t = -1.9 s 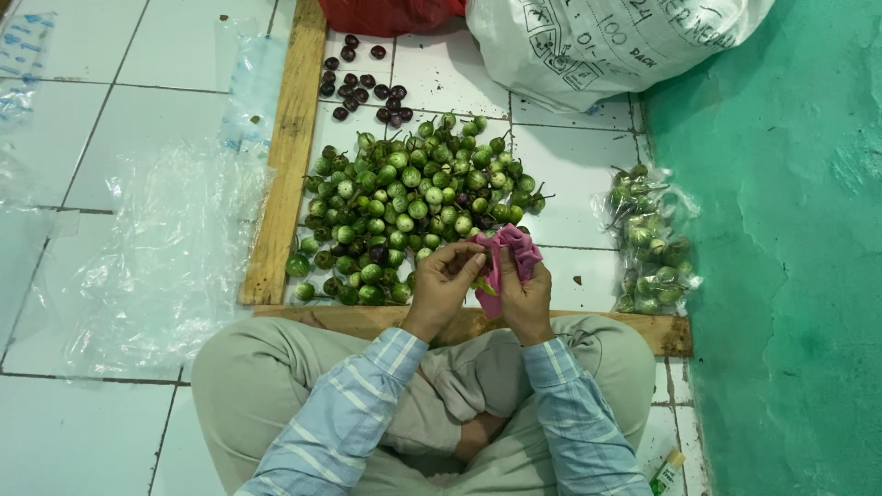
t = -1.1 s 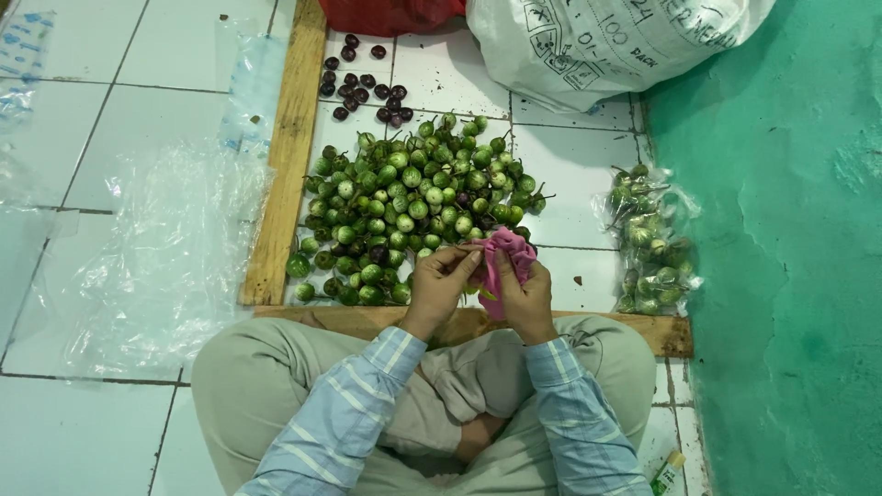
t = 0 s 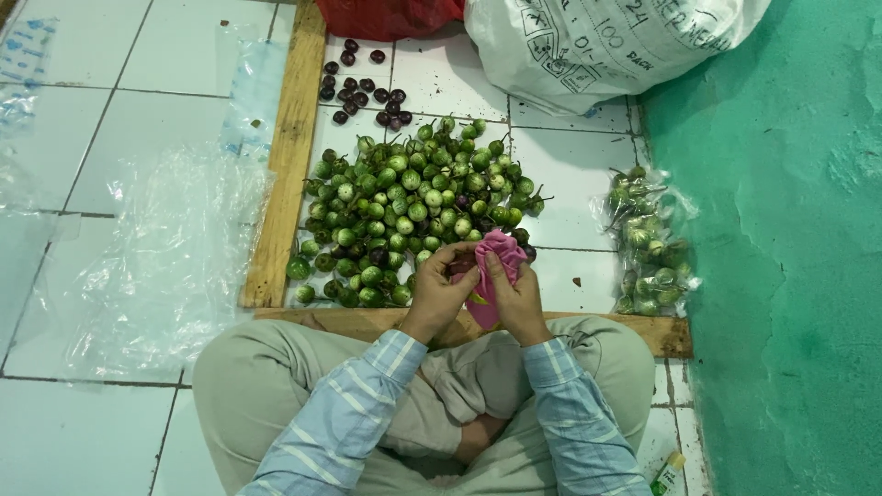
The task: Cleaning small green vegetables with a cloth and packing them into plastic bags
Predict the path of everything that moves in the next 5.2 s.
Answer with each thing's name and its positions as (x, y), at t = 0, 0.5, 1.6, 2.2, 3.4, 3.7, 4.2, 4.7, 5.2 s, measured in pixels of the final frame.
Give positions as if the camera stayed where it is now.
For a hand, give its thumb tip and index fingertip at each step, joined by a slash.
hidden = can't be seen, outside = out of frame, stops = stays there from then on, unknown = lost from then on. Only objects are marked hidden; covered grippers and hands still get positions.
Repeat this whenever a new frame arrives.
pink cloth: (496, 269) (497, 267) (498, 270) (514, 267) (517, 267) (518, 262) (507, 277) (512, 274) (501, 272)
small round green eggplant: hidden (479, 253) hidden (484, 284) (483, 282) (478, 258) (487, 262) (497, 266) (478, 281)
left hand: (483, 268)/(480, 246) (470, 252)/(469, 239) (485, 282)/(491, 250) (481, 295)/(486, 245) (493, 290)/(492, 275) (476, 259)/(476, 241) (499, 278)/(497, 253) (488, 263)/(490, 248) (482, 262)/(479, 250)
right hand: (482, 255)/(476, 278) (492, 247)/(478, 255) (476, 258)/(480, 283) (499, 249)/(498, 260) (507, 245)/(509, 245) (520, 245)/(519, 242) (509, 249)/(493, 252) (515, 243)/(497, 256) (494, 252)/(489, 256)

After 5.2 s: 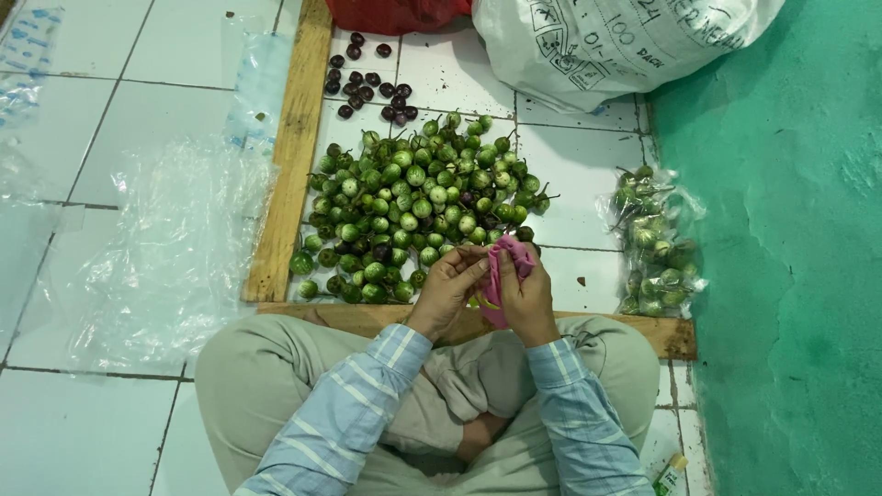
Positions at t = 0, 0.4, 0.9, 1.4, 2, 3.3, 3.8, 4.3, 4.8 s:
pink cloth: (506, 271) (523, 269) (530, 270) (507, 261) (487, 255) (496, 257) stops
small clear plastic bag: hidden hidden hidden hidden hidden hidden (173, 217) (229, 194) (318, 227)
small round green eggplant: (482, 280) (469, 289) hidden hidden hidden hidden hidden hidden (459, 340)
left hand: (487, 261)/(484, 249) (471, 285)/(459, 272) (461, 323)/(455, 317) (450, 324)/(450, 319) (435, 326)/(430, 326) (131, 250)/(106, 238) (149, 250)/(149, 233) (222, 243)/(214, 224) (305, 238)/(302, 207)
right hand: (499, 251)/(494, 255) (523, 244)/(515, 259) (533, 242)/(529, 266) (500, 258)/(517, 244) (465, 292)/(470, 280) (141, 269)/(158, 257) (150, 226)/(189, 216) (243, 210)/(237, 207) (353, 226)/(337, 215)

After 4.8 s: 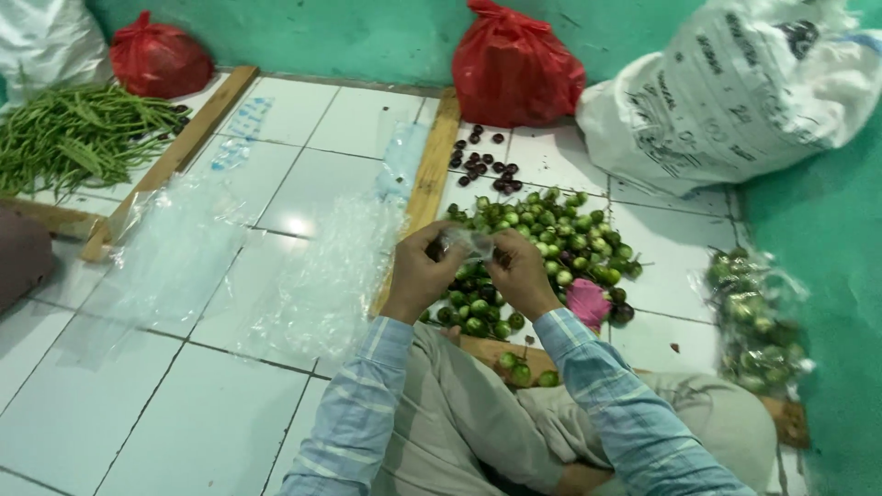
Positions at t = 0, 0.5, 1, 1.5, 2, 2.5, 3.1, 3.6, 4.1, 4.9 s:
small clear plastic bag: (467, 245) (544, 261) (532, 289) (543, 300) (544, 280) (537, 277) (547, 292) (563, 287) (548, 282) (542, 286)
small round green eggplant: (549, 379) (549, 379) (549, 379) (549, 379) (549, 379) (540, 381) (563, 289) hidden hidden hidden
small round green eggplant: (520, 375) (520, 375) (520, 375) (520, 375) (520, 375) (520, 375) (520, 375) (520, 375) (520, 375) (538, 355)
left hand: (464, 249)/(462, 228) (524, 279)/(534, 265) (520, 302)/(523, 307) (534, 312)/(527, 295) (527, 270)/(524, 269) (523, 267)/(521, 263) (540, 279)/(541, 277) (562, 277)/(565, 277) (534, 261)/(541, 262) (532, 267)/(537, 271)
right hand: (489, 250)/(478, 240) (569, 291)/(564, 272) (553, 299)/(551, 283) (557, 312)/(566, 285) (553, 350)/(578, 361) (542, 371)/(549, 372) (577, 292)/(584, 285) (567, 297)/(581, 281) (535, 333)/(543, 340) (540, 327)/(537, 337)

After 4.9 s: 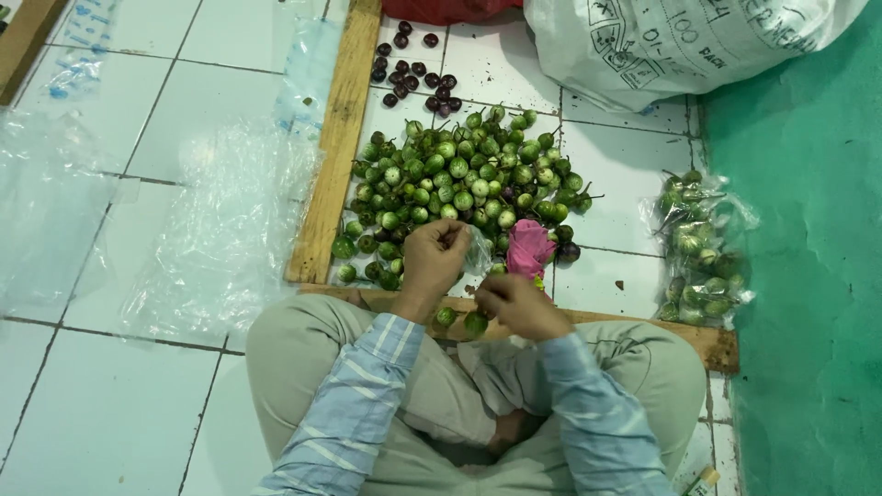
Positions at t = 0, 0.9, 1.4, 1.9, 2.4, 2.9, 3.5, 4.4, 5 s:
small clear plastic bag: (477, 251) (484, 259) (481, 257) (481, 253) (479, 256) (480, 252) (487, 262) stops
small round green eggplant: (445, 316) (445, 316) (445, 316) (445, 316) (444, 322) (488, 255) hidden hidden hidden
left hand: (465, 229)/(471, 233) (482, 243)/(490, 247) (467, 243)/(472, 244) (464, 241)/(468, 245) (467, 243)/(467, 246) (472, 244)/(473, 247) (486, 249)/(492, 249) (480, 256)/(488, 255) (484, 261)/(483, 262)
right hand: (477, 294)/(475, 303) (484, 260)/(478, 256) (485, 248)/(486, 239) (499, 274)/(499, 288) (438, 333)/(447, 311) (479, 270)/(492, 243) (484, 273)/(491, 256) (503, 261)/(497, 248) (504, 263)/(500, 247)

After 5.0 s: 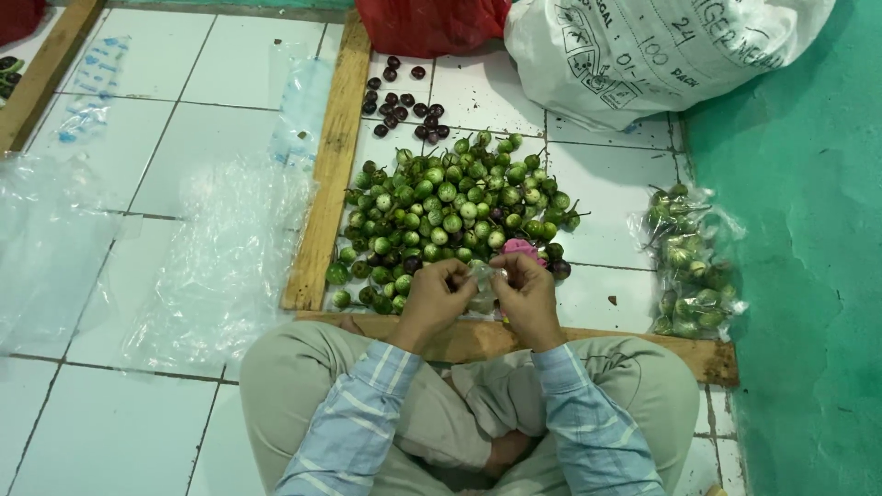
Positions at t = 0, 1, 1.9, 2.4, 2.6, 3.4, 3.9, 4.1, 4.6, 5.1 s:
small clear plastic bag: (481, 285) (479, 288) (510, 276) (513, 286) (491, 298) (523, 396) (492, 348) (519, 364) (523, 364) (542, 324)
left hand: (474, 278)/(473, 279) (468, 274)/(459, 290) (494, 286)/(499, 297) (492, 298)/(492, 309) (484, 302)/(486, 314) (516, 350)/(523, 349) (487, 345)/(499, 328) (504, 358)/(512, 344) (529, 348)/(533, 355) (542, 290)/(542, 300)
right hand: (494, 279)/(490, 264) (478, 308)/(478, 265) (504, 267)/(529, 231) (546, 260)/(556, 228) (505, 307)/(494, 285) (500, 323)/(501, 334) (497, 363)/(494, 330) (514, 372)/(517, 333) (534, 357)/(547, 329) (564, 332)/(563, 314)

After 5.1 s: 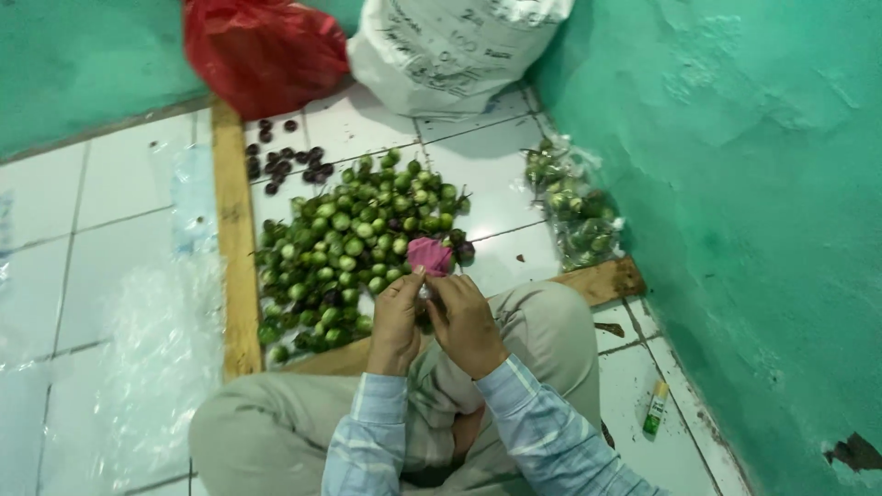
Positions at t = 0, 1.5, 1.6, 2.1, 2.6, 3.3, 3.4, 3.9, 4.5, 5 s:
pink cloth: (429, 256) (429, 256) (429, 256) (418, 272) (405, 277) (411, 279) (410, 281) (373, 242) stops
small clear plastic bag: (425, 300) (563, 177) (554, 178) (543, 176) stops
left hand: (421, 272)/(425, 280) (542, 186)/(529, 178) (527, 201)/(519, 192) (415, 281)/(400, 262) (384, 257)/(385, 256) (351, 252)/(327, 242) (347, 252)/(330, 248) (372, 256)/(359, 236) (346, 250)/(352, 247) (352, 257)/(357, 256)
right hand: (428, 299)/(421, 285) (567, 176)/(571, 188) (550, 184)/(559, 191) (429, 252)/(443, 244) (383, 262)/(384, 270) (399, 267)/(408, 270) (396, 268)/(404, 272) (355, 248)/(360, 219) (381, 220)/(365, 217) (368, 229)/(358, 235)

